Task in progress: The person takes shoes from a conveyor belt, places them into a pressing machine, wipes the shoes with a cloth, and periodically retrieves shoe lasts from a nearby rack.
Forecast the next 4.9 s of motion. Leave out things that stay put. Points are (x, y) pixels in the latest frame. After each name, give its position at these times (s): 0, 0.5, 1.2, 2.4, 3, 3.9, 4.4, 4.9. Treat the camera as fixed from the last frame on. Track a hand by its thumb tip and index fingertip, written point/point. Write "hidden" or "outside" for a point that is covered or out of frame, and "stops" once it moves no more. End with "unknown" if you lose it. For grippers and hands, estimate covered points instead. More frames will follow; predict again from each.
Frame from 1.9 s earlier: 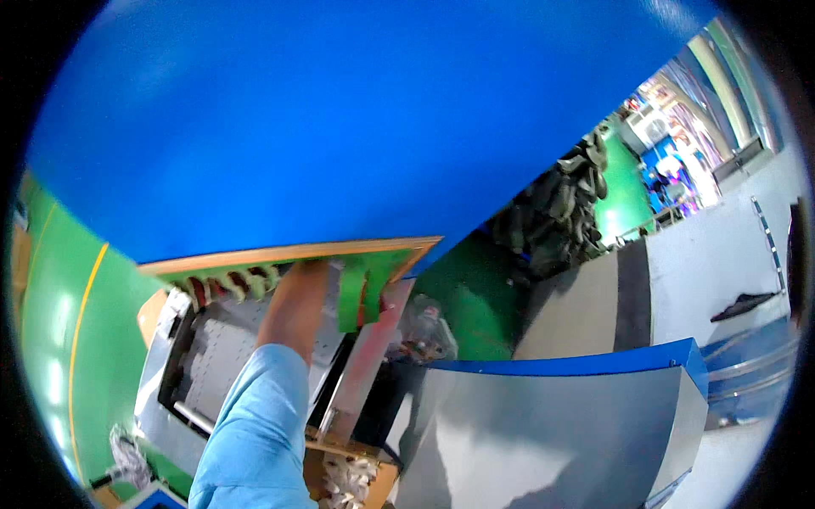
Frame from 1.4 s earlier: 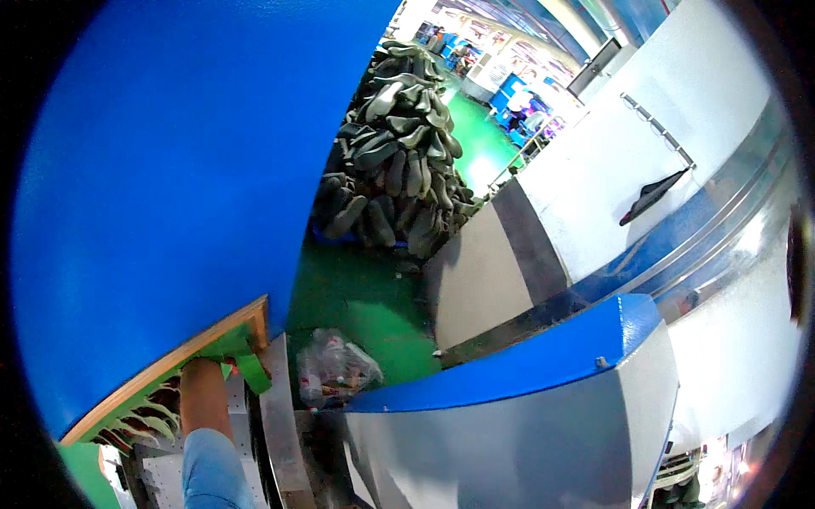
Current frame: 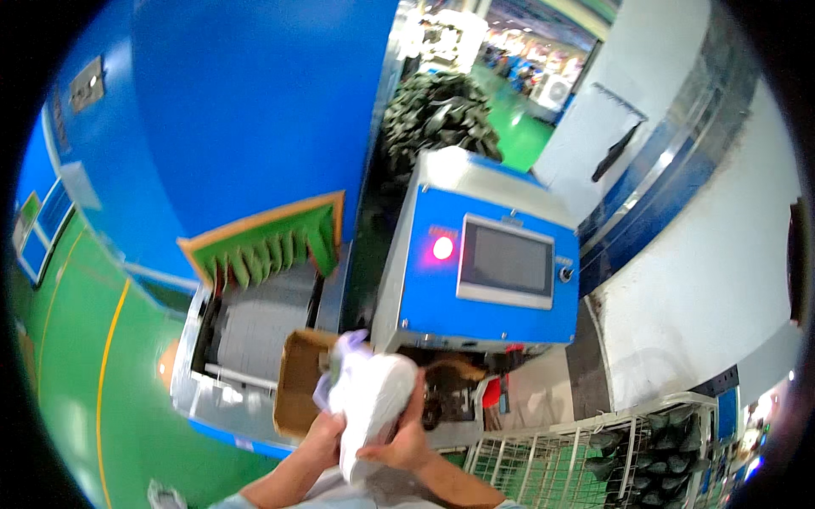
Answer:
white and lavender sneaker: (369, 407) (451, 454) (454, 474) (455, 406) outside (438, 500) (383, 480) (346, 483)
dark green shoe last: (320, 346) (440, 441) (418, 450) hidden (428, 408) (600, 507) (596, 485) hidden
left hand: (345, 416)/(361, 402) (408, 454)/(403, 459) (423, 438)/(427, 443) (361, 423)/(360, 434) (415, 485)/(416, 492) outside/(450, 503) (417, 498)/(397, 489) outside/(336, 503)
right hand: (358, 449)/(420, 373) (475, 452)/(461, 420) (468, 469)/(466, 429) (439, 403)/(478, 372) (446, 458)/(453, 447) (584, 506)/(585, 508) (595, 482)/(597, 483) (371, 452)/(385, 419)

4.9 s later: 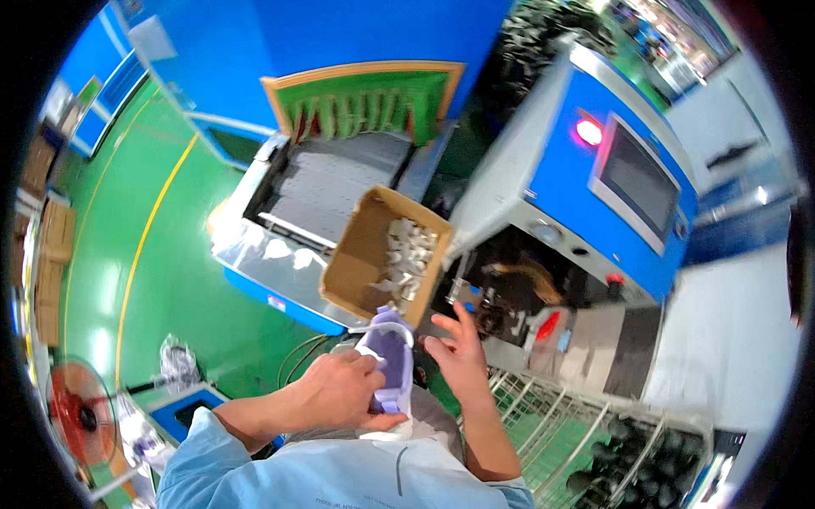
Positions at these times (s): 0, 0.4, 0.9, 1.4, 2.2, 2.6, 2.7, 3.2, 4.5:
white and lavender sneaker: (386, 369) (346, 319) (264, 255) hidden hidden (260, 253) stops
white and lavender sneaker: hidden hidden hidden hidden (340, 170) (394, 231) (412, 259) (477, 399) (512, 326)
dark green shoe last: hidden hidden hidden hidden hidden (355, 201) (372, 251) (460, 355) hidden
left hand: (401, 418)/(369, 391) (336, 360)/(312, 336) (270, 305)/(265, 292) (331, 115)/(327, 107) (333, 150)/(338, 152) (334, 220)/(363, 200) (367, 280)/(391, 252) (438, 395)/(432, 390) (457, 341)/(451, 346)
right hand: (426, 340)/(451, 308) (391, 291)/(400, 260) (574, 223)/(596, 208) (581, 229)/(577, 200) (529, 223)/(548, 210) (390, 272)/(466, 205) (420, 301)/(474, 226) (484, 384)/(484, 358) (513, 308)/(543, 287)

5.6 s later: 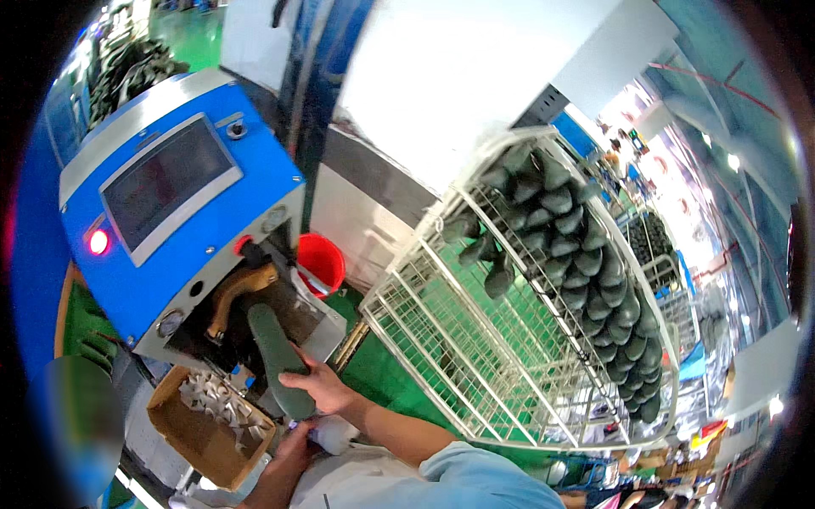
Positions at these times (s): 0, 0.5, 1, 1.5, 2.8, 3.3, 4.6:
white and lavender sneaker: (331, 435) (330, 431) (210, 491) (200, 508) hidden hidden hidden
dark green shoe last: (280, 360) (506, 321) hidden hidden hidden hidden hidden
left hand: (308, 421)/(317, 416) (297, 440)/(293, 428) outside outside (156, 418)/(149, 410) (80, 338)/(76, 341) (238, 463)/(230, 460)
right hand: (286, 377)/(286, 347) (500, 310)/(518, 304) (479, 296)/(488, 291) (303, 348)/(292, 337) (168, 304)/(155, 264) (174, 311)/(173, 275) (199, 453)/(168, 377)

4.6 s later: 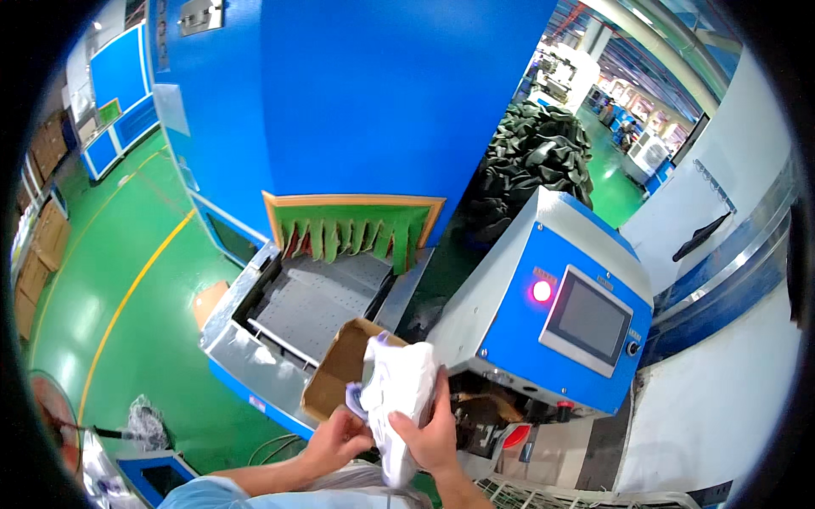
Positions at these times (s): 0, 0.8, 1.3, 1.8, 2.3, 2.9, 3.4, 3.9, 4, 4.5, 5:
white and lavender sneaker: (397, 405) (474, 484) (453, 502) (486, 448) (488, 434) (433, 507) (415, 500) outside outside (278, 332) (238, 347)
dark green shoe last: hidden (476, 454) (432, 482) hidden hidden (469, 450) (483, 504) outside outside hidden hidden
small white paper insert: hidden hidden (430, 467) (454, 456) (379, 405) hidden hidden hidden hidden hidden hidden
left hand: (368, 439)/(363, 427) (417, 441)/(416, 450) (432, 477)/(425, 470) (451, 464)/(454, 464) (393, 418)/(389, 428) (440, 472)/(440, 505) outside/(408, 484) outside/(425, 508) outside/(429, 504) (249, 365)/(251, 353) (292, 317)/(284, 305)
right hand: (390, 419)/(444, 376) (498, 484)/(488, 462) outside/(479, 475) (478, 446)/(516, 417) (476, 434)/(513, 410) outside/(454, 501) outside outside outside outside/(531, 508) (510, 392)/(538, 370)

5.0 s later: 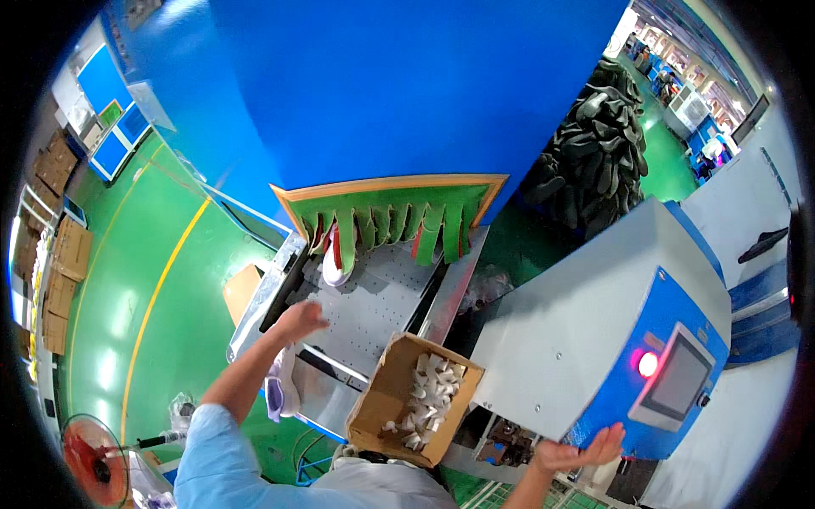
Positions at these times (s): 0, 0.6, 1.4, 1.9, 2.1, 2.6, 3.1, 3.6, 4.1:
white and lavender sneaker: (336, 261) (359, 296) outside outside outside (540, 478) (519, 500) outside (535, 495)
dark green shoe last: hidden hidden (487, 495) outside hidden hidden hidden (488, 489) hidden
small white paper insert: hidden hidden hidden hidden (483, 494) (500, 470) (425, 430) hidden hidden
left hand: (324, 326)/(313, 311) (350, 318)/(362, 321) outside (491, 495)/(492, 487) (481, 504)/(486, 490) (492, 467)/(495, 469) (446, 449)/(432, 448) outside (497, 492)/(484, 493)
right hand: (574, 450)/(607, 427) (546, 457)/(591, 448) outside/(494, 500) outside/(533, 486) (524, 506)/(553, 473) (530, 458)/(569, 430) (521, 485)/(548, 455) (501, 508)/(508, 489) (537, 484)/(575, 458)

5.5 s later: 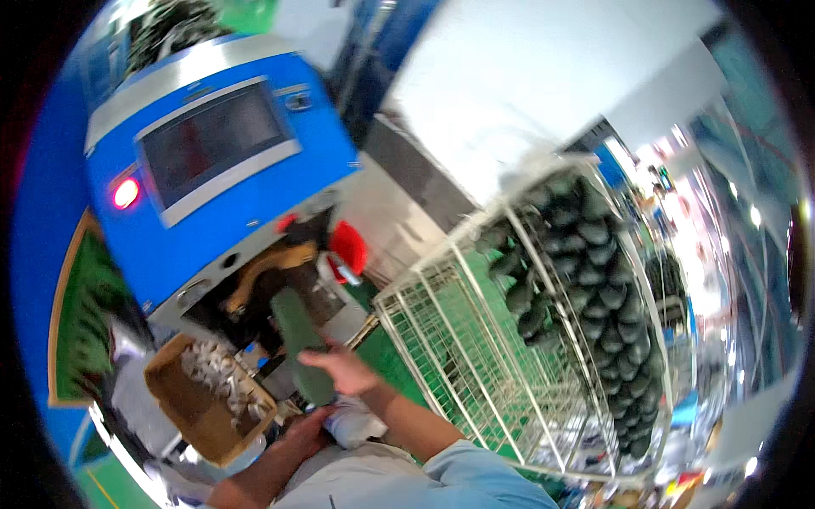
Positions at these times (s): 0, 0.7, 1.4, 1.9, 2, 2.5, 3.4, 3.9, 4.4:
white and lavender sneaker: hidden hidden (184, 461) outside outside hidden hidden hidden hidden
white and lavender sneaker: (353, 424) (346, 417) (167, 498) outside outside hidden hidden hidden hidden
white and lavender sneaker: (128, 332) (128, 332) (128, 332) (128, 332) (128, 332) (128, 332) (178, 403) (282, 382) (352, 379)
dark green shoe last: (303, 346) (534, 378) hidden hidden hidden hidden hidden hidden hidden
left hand: (331, 405)/(344, 405) (319, 422)/(318, 411) (210, 492)/(205, 493) outside outside (220, 486)/(209, 488) (215, 466)/(187, 436) (280, 406)/(282, 416) (294, 390)/(315, 386)
right hand: (313, 358)/(313, 334) (539, 369)/(550, 367) (392, 338)/(387, 325) (274, 340)/(269, 326) (253, 357)/(248, 347) (186, 286)/(170, 256) (194, 453)/(172, 368) (279, 411)/(271, 338) (366, 371)/(334, 348)

